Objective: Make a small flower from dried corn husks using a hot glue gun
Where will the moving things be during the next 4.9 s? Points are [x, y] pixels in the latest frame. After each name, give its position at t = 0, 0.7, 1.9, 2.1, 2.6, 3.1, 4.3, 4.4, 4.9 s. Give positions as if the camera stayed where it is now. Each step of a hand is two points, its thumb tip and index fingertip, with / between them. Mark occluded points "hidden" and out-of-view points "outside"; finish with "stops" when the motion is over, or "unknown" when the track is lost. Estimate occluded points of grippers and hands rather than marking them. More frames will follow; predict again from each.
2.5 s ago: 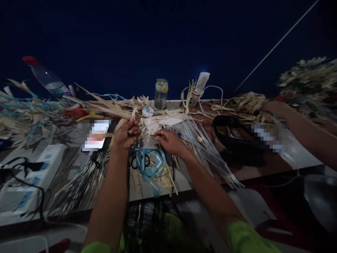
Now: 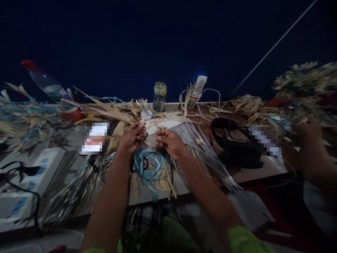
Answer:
small corn husk flower piece: [143, 122] [152, 130] [143, 124] [142, 123] [141, 122] [135, 120] [139, 121] stops
hoop with light blue ribbon: [149, 167] [149, 167] [149, 167] [149, 167] [149, 167] [140, 163] [152, 147] stops
left hand: [144, 126]/[142, 125] [152, 130]/[150, 129] [144, 126]/[141, 125] [144, 126]/[141, 125] [142, 125]/[139, 124] [137, 124]/[135, 123] [141, 125]/[138, 124] stops
right hand: [157, 138]/[157, 134] [159, 131]/[161, 124] [157, 147]/[155, 147] [157, 148]/[157, 148] [169, 136]/[167, 129] [148, 173]/[145, 164] [159, 170]/[157, 172] [156, 168]/[156, 168] [157, 161]/[156, 163]

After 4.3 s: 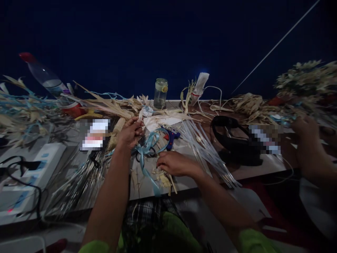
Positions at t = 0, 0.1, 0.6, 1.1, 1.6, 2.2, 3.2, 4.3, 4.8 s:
small corn husk flower piece: [141, 117] [141, 118] [142, 119] [155, 126] [157, 126] stops
left hand: [142, 121]/[139, 120] [143, 121]/[140, 120] [143, 122]/[141, 121] [152, 125]/[150, 125] [158, 128]/[154, 126] [159, 128]/[155, 126] [157, 127]/[155, 126] [160, 128]/[158, 127] [159, 127]/[155, 125]
right hand: [160, 166]/[157, 168] [157, 164]/[156, 164] [158, 157]/[157, 159] [161, 125]/[163, 128] [164, 124]/[165, 125] [164, 131]/[159, 122] [166, 124]/[161, 137] [163, 125]/[164, 141] [163, 125]/[163, 141]

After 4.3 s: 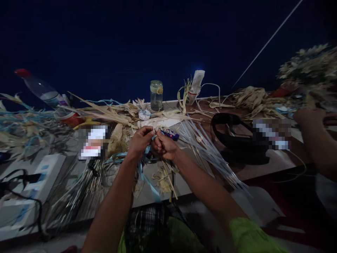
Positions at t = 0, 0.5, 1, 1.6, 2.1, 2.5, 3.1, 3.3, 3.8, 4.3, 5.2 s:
small corn husk flower piece: [155, 131] [155, 130] [151, 128] [140, 122] [140, 129] [142, 130] [145, 132] [143, 133] [143, 136] [142, 133] [143, 131]
hoop with light blue ribbon: [148, 150] [148, 150] [148, 150] [148, 150] [148, 150] [148, 150] [149, 146] [145, 153] [144, 161] [152, 165] [152, 165]
left hand: [156, 132]/[154, 131] [154, 131]/[151, 129] [151, 129]/[150, 129] [142, 126]/[140, 125] [144, 129]/[142, 130] [143, 133]/[142, 131] [146, 133]/[146, 134] [145, 132]/[145, 133] stops
right hand: [159, 128]/[160, 145] [159, 129]/[159, 146] [158, 129]/[156, 146] [152, 140]/[146, 140] [170, 124]/[165, 123] [174, 123]/[170, 122] [154, 145]/[154, 141] [149, 159]/[148, 156] [150, 154]/[148, 151] [161, 135]/[156, 132] [166, 129]/[164, 125]

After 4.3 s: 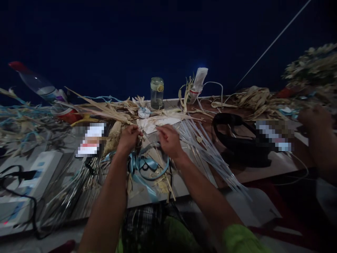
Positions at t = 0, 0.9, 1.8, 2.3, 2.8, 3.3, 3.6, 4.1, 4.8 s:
long yellow-green corn husk: hidden hidden [175, 104] [170, 93] [155, 118] [152, 125] [153, 127] [154, 125] [149, 124]
left hand: [142, 130]/[140, 130] [143, 131]/[142, 131] [144, 129]/[141, 130] [144, 129]/[142, 130] [146, 127]/[144, 128] [150, 130]/[145, 130] [149, 129]/[145, 130] [148, 130]/[147, 127] [151, 129]/[148, 130]
right hand: [160, 134]/[154, 131] [165, 129]/[163, 124] [175, 107]/[171, 106] [176, 97]/[175, 97] [151, 128]/[158, 129] [151, 133]/[156, 133] [154, 131]/[158, 130] [156, 129]/[158, 128] [152, 133]/[155, 131]

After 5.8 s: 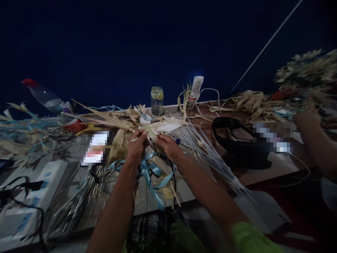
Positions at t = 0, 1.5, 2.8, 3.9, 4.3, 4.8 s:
long yellow-green corn husk: [151, 132] [162, 133] [160, 128] [176, 101] [164, 111] [164, 111]
left hand: [148, 132]/[146, 133] [151, 134]/[149, 135] [142, 129]/[143, 132] [132, 129]/[133, 132] [136, 130]/[137, 132] [150, 133]/[153, 133]
right hand: [154, 139]/[153, 140] [166, 129]/[166, 131] [182, 123]/[186, 126] [178, 99]/[180, 96] [149, 148]/[147, 139] [158, 135]/[159, 135]

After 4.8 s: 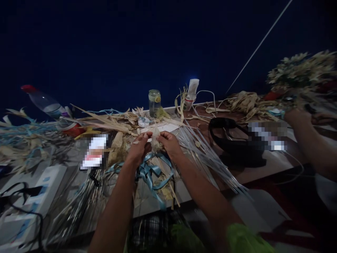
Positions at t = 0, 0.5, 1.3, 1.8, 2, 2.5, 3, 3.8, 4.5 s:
small corn husk flower piece: [138, 141] [142, 142] [135, 141] [129, 140] [132, 141] [141, 142] [140, 142] [133, 140] [145, 144]
wide pale corn husk piece: [155, 139] [157, 142] [151, 139] [143, 137] [147, 139] [155, 143] [156, 142] [148, 143] [158, 141]
left hand: [149, 135]/[151, 135] [154, 140]/[151, 141] [147, 134]/[145, 137] [140, 132]/[137, 137] [146, 134]/[143, 136] [153, 139]/[150, 141] [153, 138]/[149, 140] [145, 134]/[143, 138] [158, 142]/[158, 143]
right hand: [156, 137]/[157, 137] [159, 135]/[160, 137] [156, 144]/[156, 141] [153, 145]/[155, 150] [155, 139]/[153, 142] [158, 139]/[158, 138] [158, 139]/[159, 137] [152, 147]/[152, 149] [160, 136]/[160, 137]

